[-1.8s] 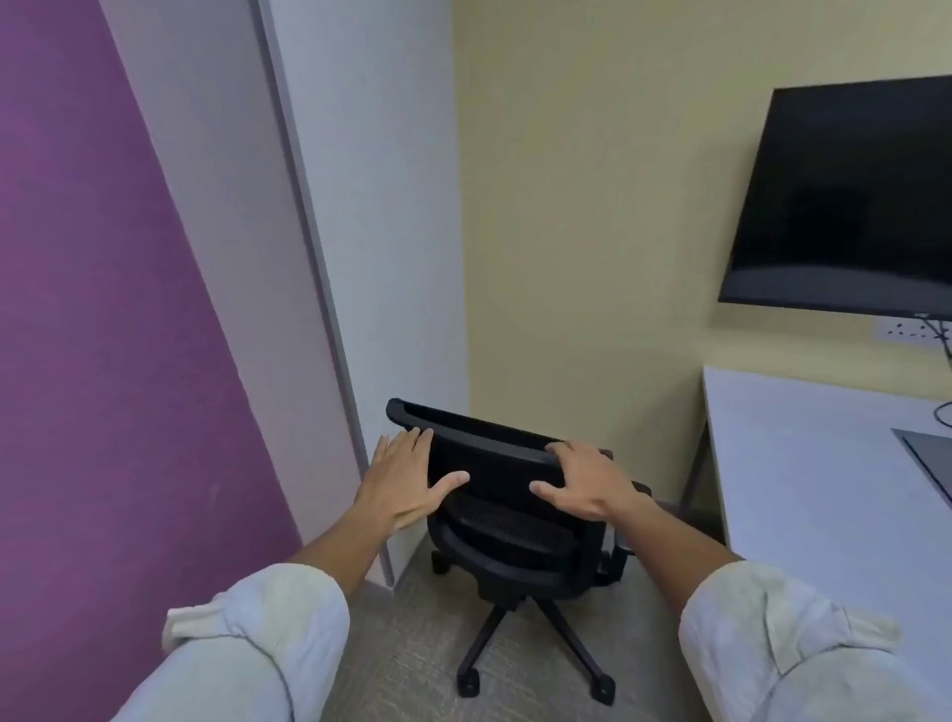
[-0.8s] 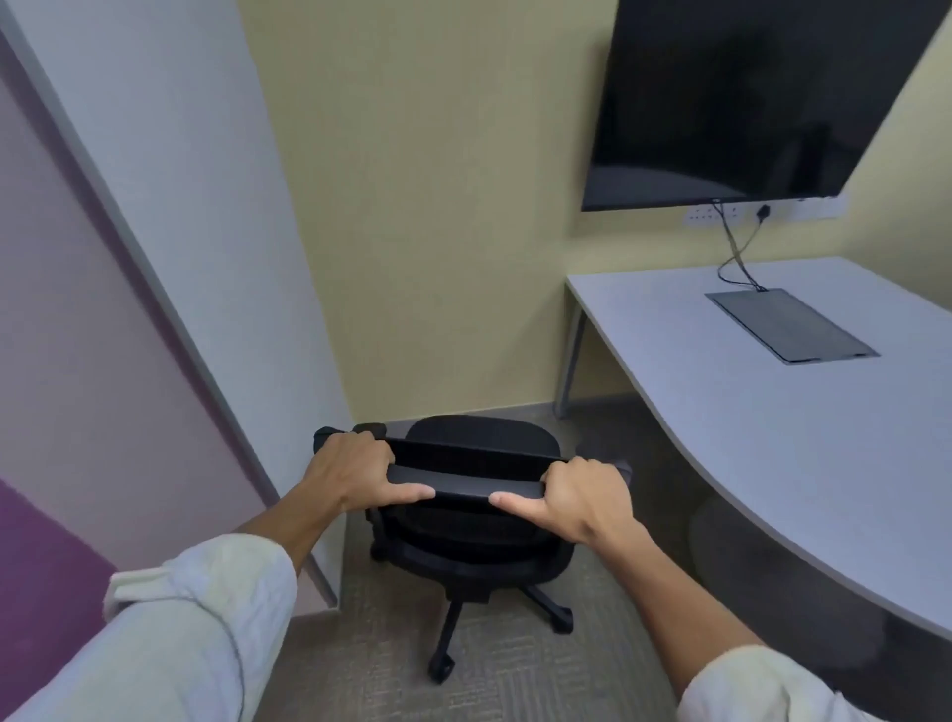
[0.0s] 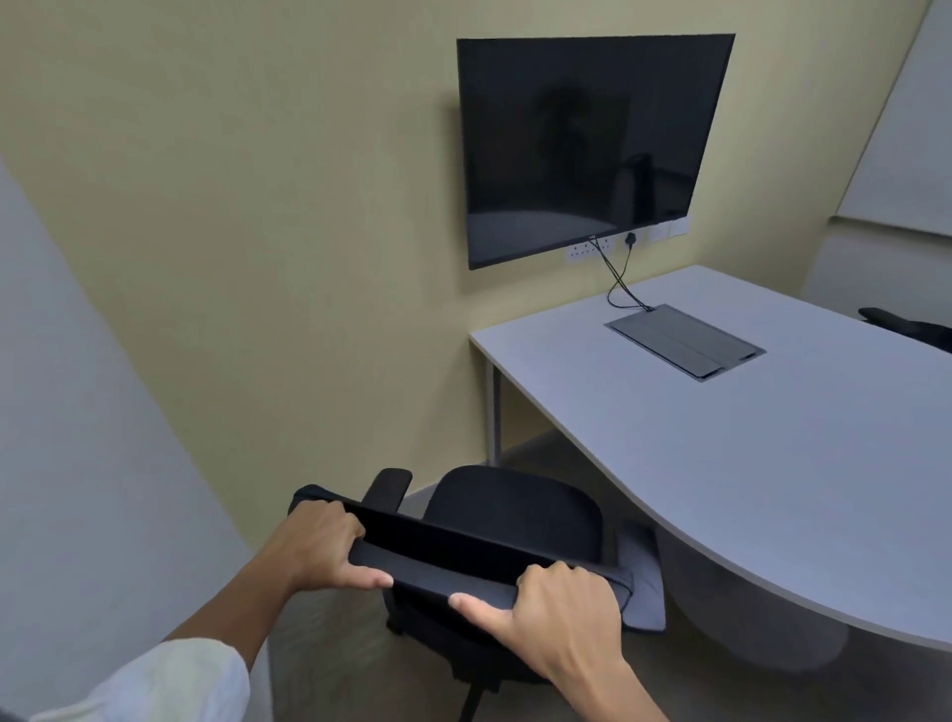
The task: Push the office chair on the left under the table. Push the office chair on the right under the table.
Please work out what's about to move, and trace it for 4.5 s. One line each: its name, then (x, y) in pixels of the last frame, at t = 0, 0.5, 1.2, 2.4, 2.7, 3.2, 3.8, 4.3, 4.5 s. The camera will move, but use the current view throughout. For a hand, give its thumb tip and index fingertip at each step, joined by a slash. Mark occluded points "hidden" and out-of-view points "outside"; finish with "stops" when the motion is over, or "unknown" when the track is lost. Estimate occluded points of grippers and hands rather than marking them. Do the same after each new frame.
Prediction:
black office chair: (483, 573) (506, 452) (498, 381) (859, 495) stops
left hand: (392, 575)/(328, 548) (443, 429)/(405, 411) (460, 341)/(447, 328) (517, 316)/(524, 307) (626, 355)/(627, 340) outside outside unknown
right hand: (454, 598)/(541, 621) (480, 438)/(539, 468) (472, 337)/(507, 370) (542, 392)/(570, 369) (680, 456)/(722, 426) outside unknown

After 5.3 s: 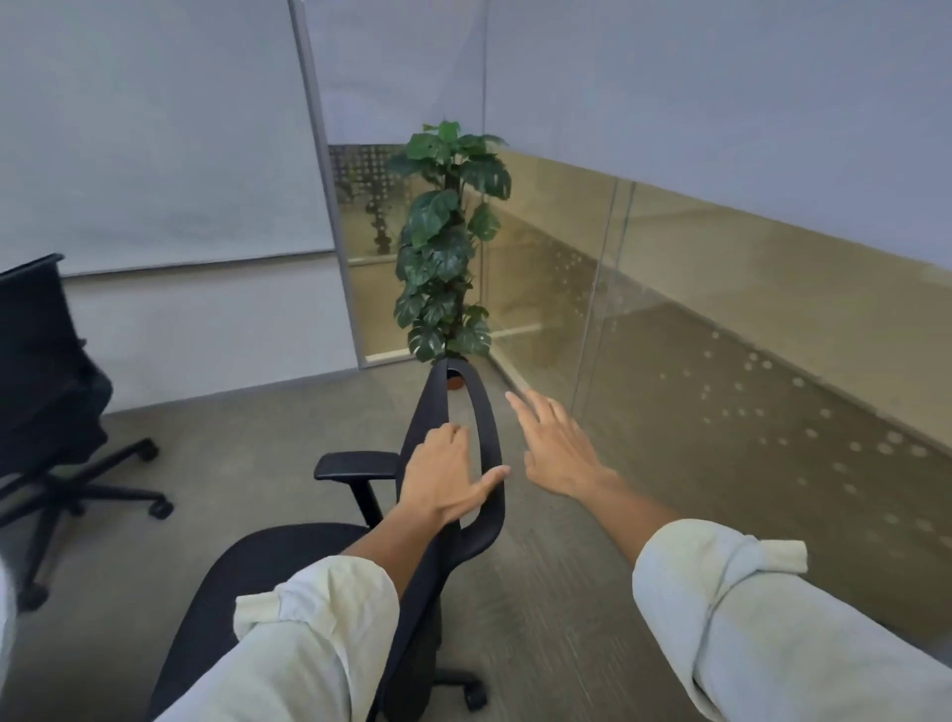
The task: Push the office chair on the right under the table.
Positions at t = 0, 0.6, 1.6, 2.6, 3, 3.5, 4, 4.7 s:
black office chair: (409, 588) (361, 595) (395, 662) (343, 700) outside outside (90, 694) (106, 639)
left hand: (507, 462)/(465, 437) (504, 465)/(482, 491) (540, 589)/(526, 667) (432, 620)/outside (377, 664)/outside (200, 695)/outside (73, 666)/outside (57, 631)/outside
right hand: (529, 455)/(514, 389) (486, 441)/(463, 420) (510, 509)/(510, 492) (407, 532)/(407, 516) (362, 559)/(358, 549) (231, 572)/(236, 562) (118, 555)/(129, 533) (111, 549)/(92, 538)

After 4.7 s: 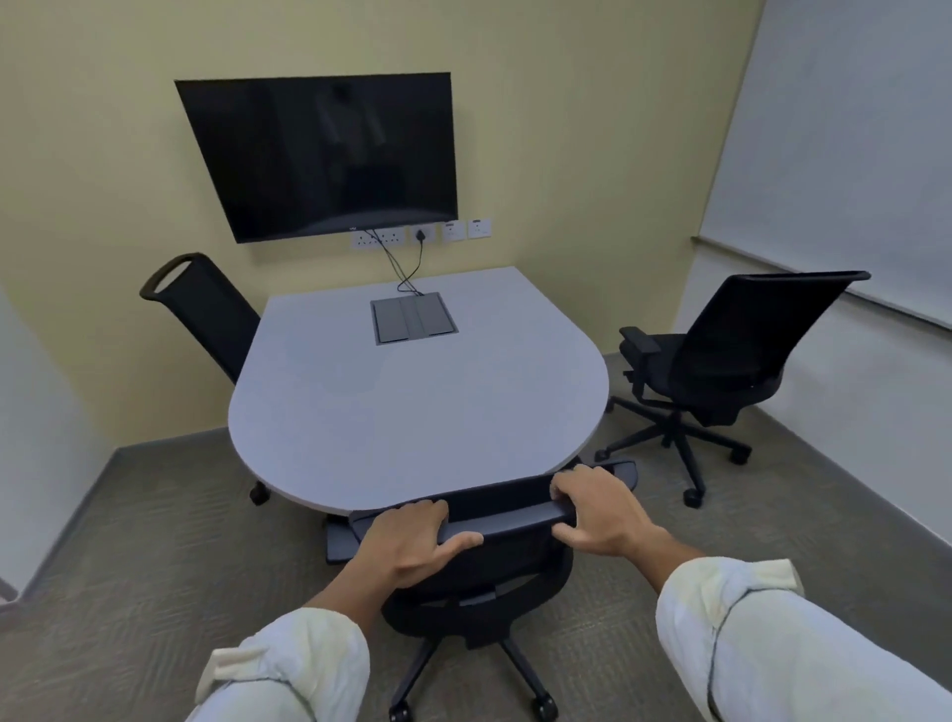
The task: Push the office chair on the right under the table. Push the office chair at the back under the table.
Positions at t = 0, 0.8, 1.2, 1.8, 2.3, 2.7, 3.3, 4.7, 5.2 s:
black office chair: (483, 566) (618, 427) stops
black office chair: (721, 365) (721, 365) (721, 365) (721, 365) (721, 365) (721, 365) (720, 361) (675, 352) (648, 339)
left hand: (479, 532)/(432, 534) (730, 417)/(677, 383) (886, 355)/(818, 325) (863, 288)/(811, 269) (837, 277)/(796, 269) (836, 265)/(789, 268) (800, 283)/(763, 288) (776, 269)/(741, 286) (741, 258)/(722, 273)
right hand: (556, 523)/(562, 504) (813, 416)/(826, 363) outside (932, 296)/outside (926, 275)/(941, 254) (901, 262)/(901, 243) (820, 272)/(841, 285) (787, 265)/(785, 266) (743, 244)/(742, 244)

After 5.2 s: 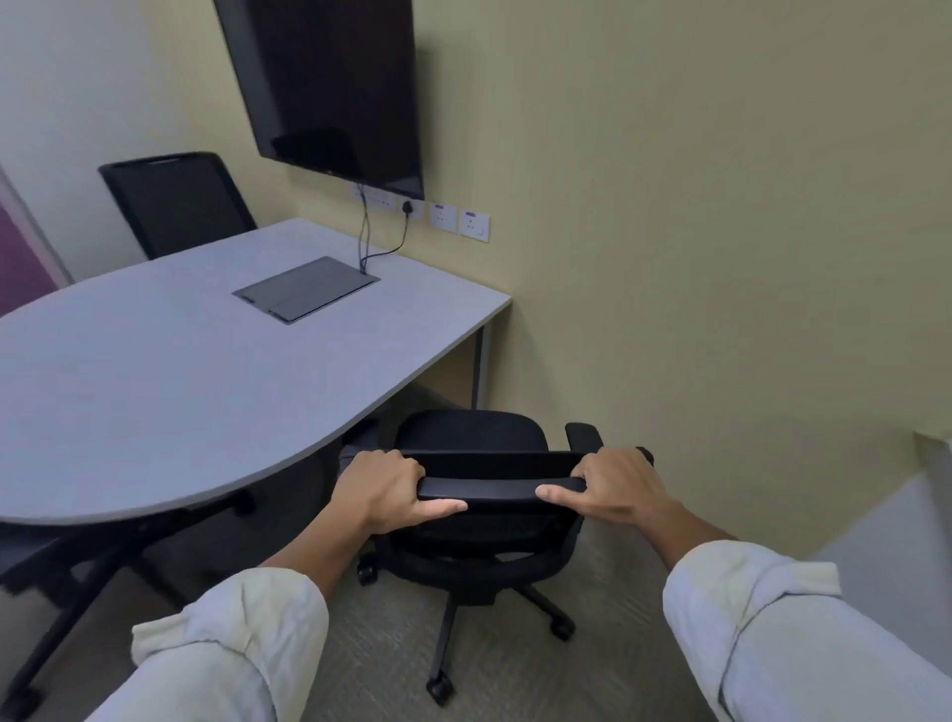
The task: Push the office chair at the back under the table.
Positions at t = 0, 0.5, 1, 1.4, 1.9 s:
black office chair: (479, 514) (487, 498) (467, 443) (454, 417) (455, 382)
left hand: (467, 504)/(405, 495) (547, 465)/(479, 477) (512, 378)/(461, 400) (490, 338)/(448, 360) (501, 303)/(470, 328)
right hand: (541, 484)/(605, 488) (590, 406)/(636, 423) (543, 338)/(563, 355) (514, 305)/(532, 312) (511, 275)/(527, 279)

